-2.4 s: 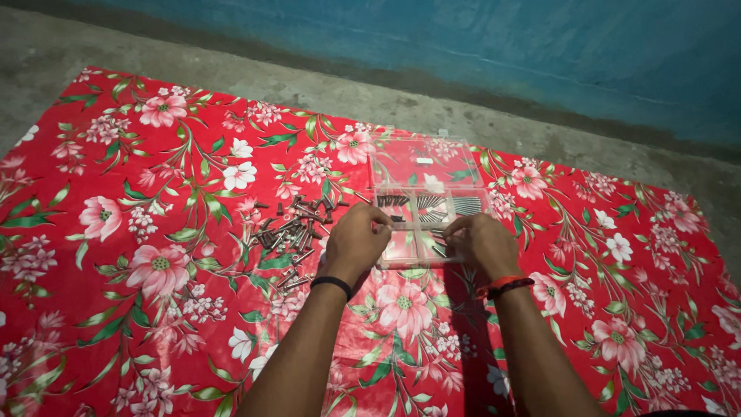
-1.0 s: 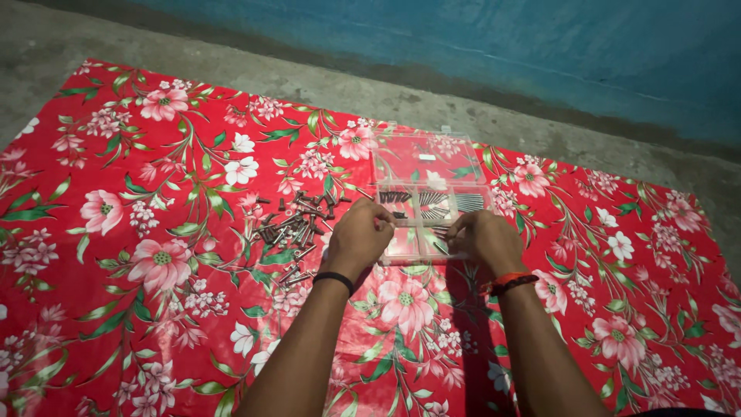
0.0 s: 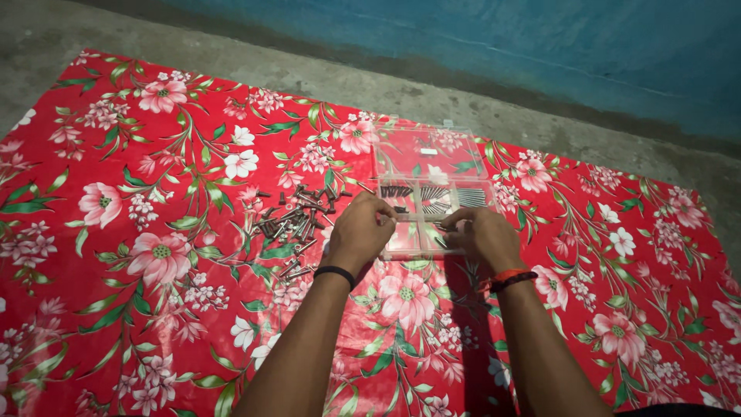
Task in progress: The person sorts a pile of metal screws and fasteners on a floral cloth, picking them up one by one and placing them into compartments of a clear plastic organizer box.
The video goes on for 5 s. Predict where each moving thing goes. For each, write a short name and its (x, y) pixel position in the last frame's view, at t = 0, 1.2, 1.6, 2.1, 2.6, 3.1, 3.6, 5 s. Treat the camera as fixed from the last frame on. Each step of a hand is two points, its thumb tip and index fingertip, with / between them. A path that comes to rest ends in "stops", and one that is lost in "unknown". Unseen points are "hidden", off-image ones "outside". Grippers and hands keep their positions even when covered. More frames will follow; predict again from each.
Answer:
left hand: (394, 220)/(392, 217) (394, 222)/(393, 217) (395, 223)/(393, 217) (396, 222)/(394, 216) (396, 223)/(395, 217) (396, 223)/(394, 218) (395, 224)/(395, 218) (270, 206)/(265, 205)
right hand: (446, 240)/(449, 225) (447, 240)/(453, 227) (460, 231)/(454, 224) (454, 242)/(454, 226) (446, 247)/(448, 238) (450, 245)/(449, 233) (455, 246)/(456, 232) (328, 255)/(323, 236)

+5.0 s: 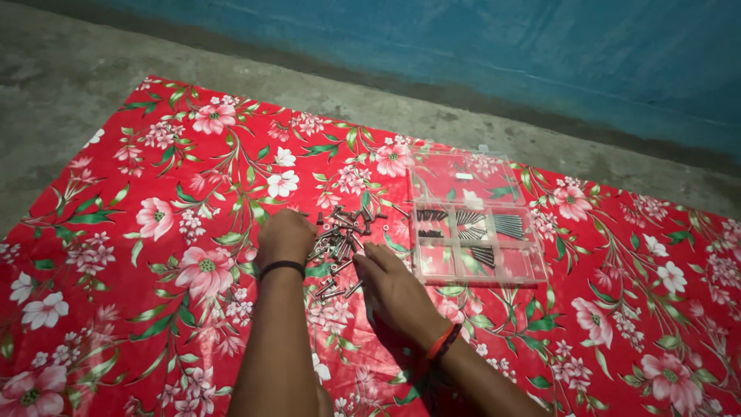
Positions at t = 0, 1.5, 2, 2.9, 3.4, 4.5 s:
thin silver nail: hidden hidden (411, 222) (519, 201) hidden hidden
left hand: (308, 225)/(303, 224) (350, 220)/(349, 225) (405, 220)/(410, 224) (409, 219)/(409, 220) (406, 224)/(403, 222) (412, 248)/(412, 243)
right hand: (363, 275)/(359, 256) (366, 272)/(362, 257) (416, 233)/(417, 225) (526, 205)/(523, 198) (430, 253)/(436, 253) (420, 246)/(425, 246)

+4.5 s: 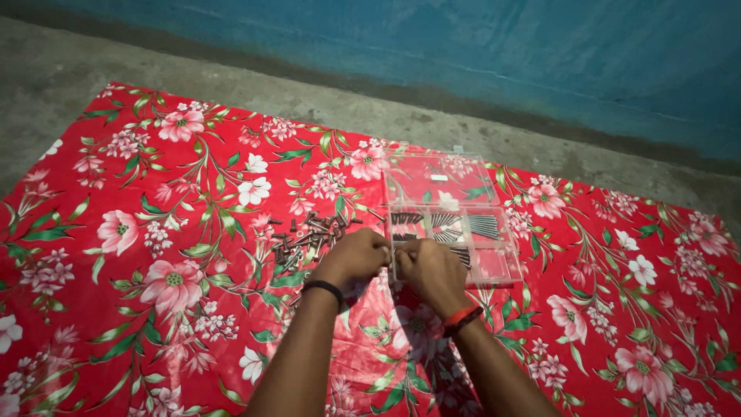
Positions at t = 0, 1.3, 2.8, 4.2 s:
left hand: (385, 255)/(387, 250) (388, 257)/(386, 248) (371, 243)/(380, 243) (294, 240)/(287, 242)
right hand: (393, 253)/(399, 253) (396, 264)/(393, 257) (392, 245)/(388, 238) (328, 311)/(320, 278)

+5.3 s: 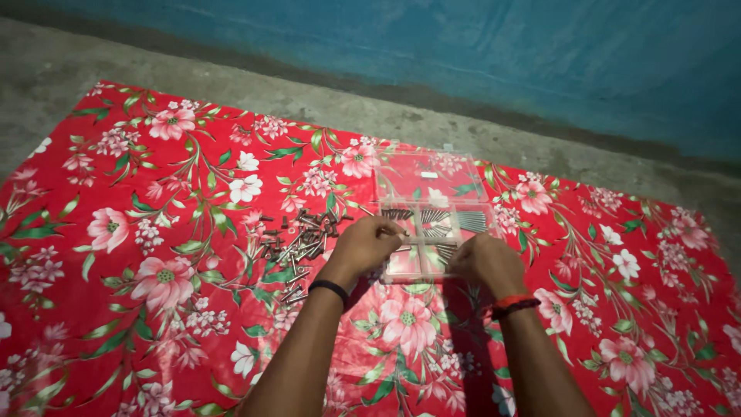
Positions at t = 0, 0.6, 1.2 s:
thin silver nail: (403, 236) (398, 252) (398, 252)
left hand: (400, 239)/(397, 235) (361, 215)/(364, 210) (273, 199)/(277, 194)
right hand: (451, 267)/(457, 262) (458, 257)/(463, 248) (426, 244)/(429, 239)

